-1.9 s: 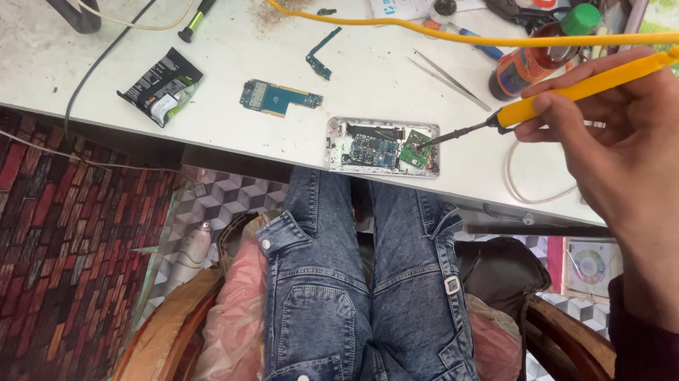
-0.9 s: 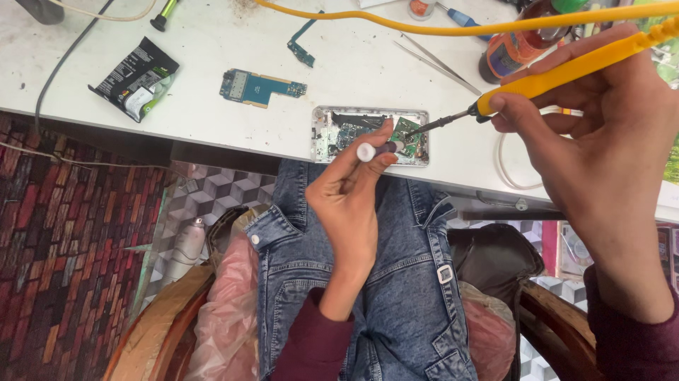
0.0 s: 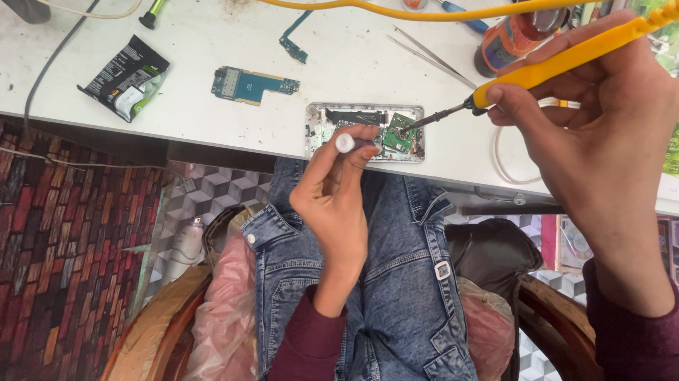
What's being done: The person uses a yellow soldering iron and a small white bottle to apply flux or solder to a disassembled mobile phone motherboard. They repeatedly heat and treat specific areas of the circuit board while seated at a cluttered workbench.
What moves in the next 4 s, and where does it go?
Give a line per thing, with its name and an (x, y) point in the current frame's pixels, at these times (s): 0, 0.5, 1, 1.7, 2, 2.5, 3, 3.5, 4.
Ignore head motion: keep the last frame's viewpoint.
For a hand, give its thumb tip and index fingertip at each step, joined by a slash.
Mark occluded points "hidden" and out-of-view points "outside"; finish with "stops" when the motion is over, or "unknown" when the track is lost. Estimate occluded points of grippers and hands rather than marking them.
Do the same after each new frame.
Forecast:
right hand: (497, 86)/(544, 45) (499, 89)/(544, 49) (503, 88)/(547, 56) (498, 87)/(538, 46) (502, 84)/(543, 43) (509, 80)/(543, 48) (534, 68)/(552, 46) (532, 77)/(549, 59) (531, 71)/(551, 49)

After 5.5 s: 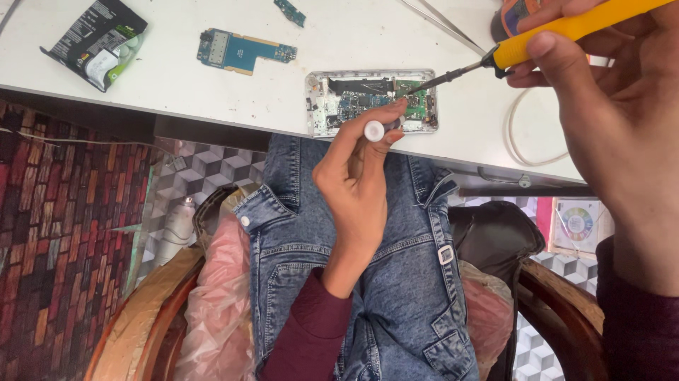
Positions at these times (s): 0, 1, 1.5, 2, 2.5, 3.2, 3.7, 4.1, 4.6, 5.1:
purple screwdriver with white cap: (388, 125) (390, 127) (383, 130) (384, 130) (393, 133) (406, 138) (438, 154) (460, 155) (470, 154) (476, 150)
opened white phone chassis: (371, 102) (371, 102) (371, 102) (371, 102) (371, 102) (371, 102) (384, 106) stops
small green circuit board: (412, 101) (412, 101) (412, 101) (412, 101) (412, 101) (412, 101) (420, 91) stops
blue rectangular phone motherboard: (363, 104) (363, 104) (363, 104) (363, 104) (363, 104) (363, 104) (379, 114) stops
left hand: (385, 127)/(392, 109) (388, 129)/(394, 111) (378, 132)/(382, 113) (379, 133)/(383, 113) (388, 132)/(398, 118) (402, 136)/(414, 118) (422, 157)/(448, 136) (441, 168)/(470, 145) (450, 166)/(480, 141) (467, 165)/(490, 141)
right hand: (543, 32)/(554, 11) (548, 32)/(552, 16) (551, 25)/(576, 1) (554, 34)/(572, 5) (545, 26)/(567, 5) (533, 42)/(564, 13) (530, 45)/(538, 16) (548, 36)/(538, 20) (554, 40)/(547, 28) (554, 36)/(559, 24)

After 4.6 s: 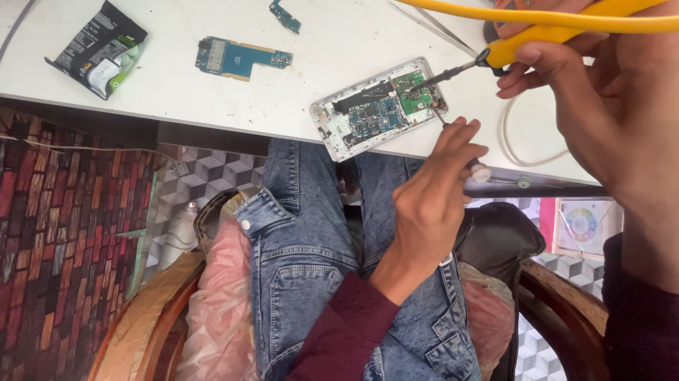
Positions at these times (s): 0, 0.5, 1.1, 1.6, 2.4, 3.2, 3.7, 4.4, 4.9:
yellow soldering iron: (536, 38) (532, 37) (547, 40) (550, 46) (445, 106) (338, 130) (334, 131) (318, 131) (327, 133)
purple screwdriver with white cap: (466, 156) (471, 151) (297, 119) (315, 116) (351, 169) (326, 246) (319, 249) (301, 262) (306, 266)
metal tweezers: (438, 28) (438, 28) (438, 28) (438, 28) (438, 28) (437, 27) (491, 43) (496, 103) (475, 124)
left hand: (446, 168)/(476, 143) (463, 166)/(485, 142) (328, 116)/(318, 108) (368, 135)/(318, 88) (426, 180)/(406, 148) (352, 174)/(355, 148) (352, 175)/(345, 145) (347, 185)/(331, 155) (353, 194)/(341, 162)
right hand: (543, 41)/(536, 30) (544, 38)/(548, 26) (546, 47)/(551, 35) (540, 53)/(546, 32) (450, 108)/(432, 89) (480, 60)/(473, 44) (572, 48)/(558, 45) (544, 117)/(544, 115) (516, 179)/(520, 163)

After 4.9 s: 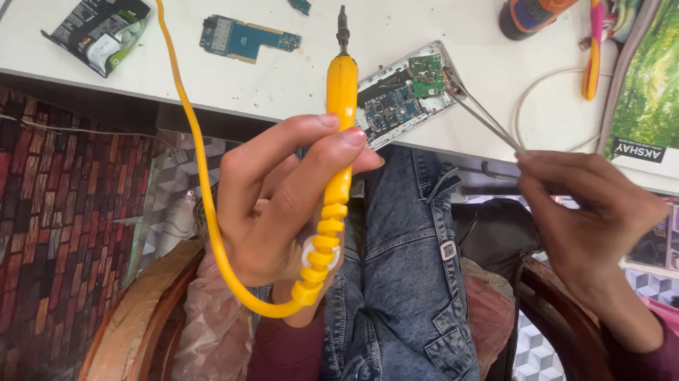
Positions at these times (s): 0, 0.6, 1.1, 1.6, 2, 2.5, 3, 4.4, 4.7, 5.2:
yellow soldering iron: (342, 116) (341, 115) (339, 113) (321, 112) (324, 112) (339, 113) (323, 109) (360, 116) (450, 141) (552, 72)
purple screwdriver with white cap: (316, 254) (317, 251) (312, 260) (294, 262) (297, 257) (312, 258) (298, 259) (329, 238) (446, 252) (450, 233)
opened white phone chassis: (399, 97) (390, 91) (384, 85) stops
small green circuit board: (426, 76) (413, 65) (414, 46) (400, 59) (404, 66) (405, 65) (402, 49) hidden hidden hidden
metal tweezers: (487, 116) (465, 99) (459, 77) (430, 75) (443, 89) (440, 89) (431, 76) (463, 54) stops
blue rectangular phone motherboard: (392, 108) (383, 103) (383, 94) stops
left hand: (367, 182)/(355, 147) (362, 176)/(354, 150) (326, 179)/(346, 148) (307, 162)/(326, 147) (308, 159)/(327, 141) (317, 168)/(343, 147) (306, 162)/(327, 143) (385, 170)/(383, 141) (439, 184)/(485, 163) (453, 172)/(474, 144)
right hand: (527, 174)/(532, 157) (511, 149)/(514, 137) (489, 117)/(494, 108) (463, 108)/(464, 101) (450, 110)/(464, 92) (445, 111)/(456, 91) (442, 90)/(444, 84) (470, 74)/(474, 41) (437, 132)/(451, 96) (546, 88)/(543, 71)

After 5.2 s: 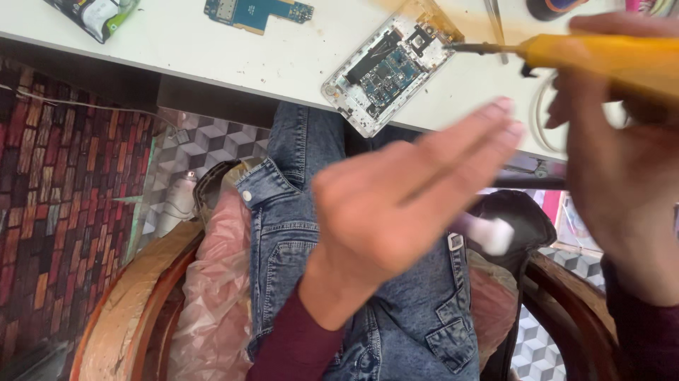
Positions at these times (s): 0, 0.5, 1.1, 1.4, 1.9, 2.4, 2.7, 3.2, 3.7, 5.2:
yellow soldering iron: (589, 55) (572, 26) (572, 29) (574, 16) (563, 24) (564, 23) (565, 23) (564, 17) (557, 27) (573, 9)
purple screwdriver with white cap: (467, 225) (383, 155) (320, 103) (319, 101) (325, 106) (364, 89) (369, 81) (370, 98) (370, 97) (362, 97)
opened white phone chassis: (393, 66) (395, 65) (407, 71) (407, 70) (409, 70) (407, 64) stops
blue rectangular phone motherboard: (388, 76) (391, 77) (398, 82) (397, 65) stops
left hand: (474, 161)/(500, 130) (390, 146)/(321, 44) (378, 129)/(337, 36) (377, 130)/(337, 39) (376, 130)/(356, 45) (372, 89)/(372, 70) (356, 84)/(370, 75) (362, 92)/(380, 76) (359, 93)/(379, 80) (355, 89)/(374, 76)
right hand: (582, 73)/(578, 54) (595, 36)/(560, 59) (620, 30)/(569, 57) (625, 48)/(568, 60) (605, 30)/(555, 54) (605, 20)/(558, 46) (605, 23)/(557, 44) (605, 46)/(558, 52) (586, 47)/(551, 48) (610, 39)/(567, 45)

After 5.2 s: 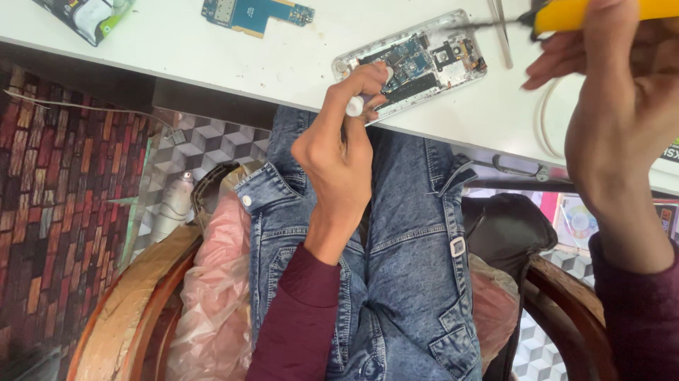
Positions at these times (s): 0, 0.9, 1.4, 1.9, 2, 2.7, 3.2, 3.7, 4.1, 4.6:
yellow soldering iron: (578, 13) hidden hidden hidden hidden (594, 27) (584, 30) (592, 28) (587, 31) (582, 30)
purple screwdriver with white cap: (364, 102) (366, 99) (370, 103) (349, 96) stops
left hand: (356, 93)/(376, 80) (351, 105)/(374, 84) (368, 95)/(380, 88) (358, 96)/(351, 82) (357, 97)/(351, 80) (348, 97)/(357, 93) stops
right hand: (617, 44)/(571, 49) outside unknown

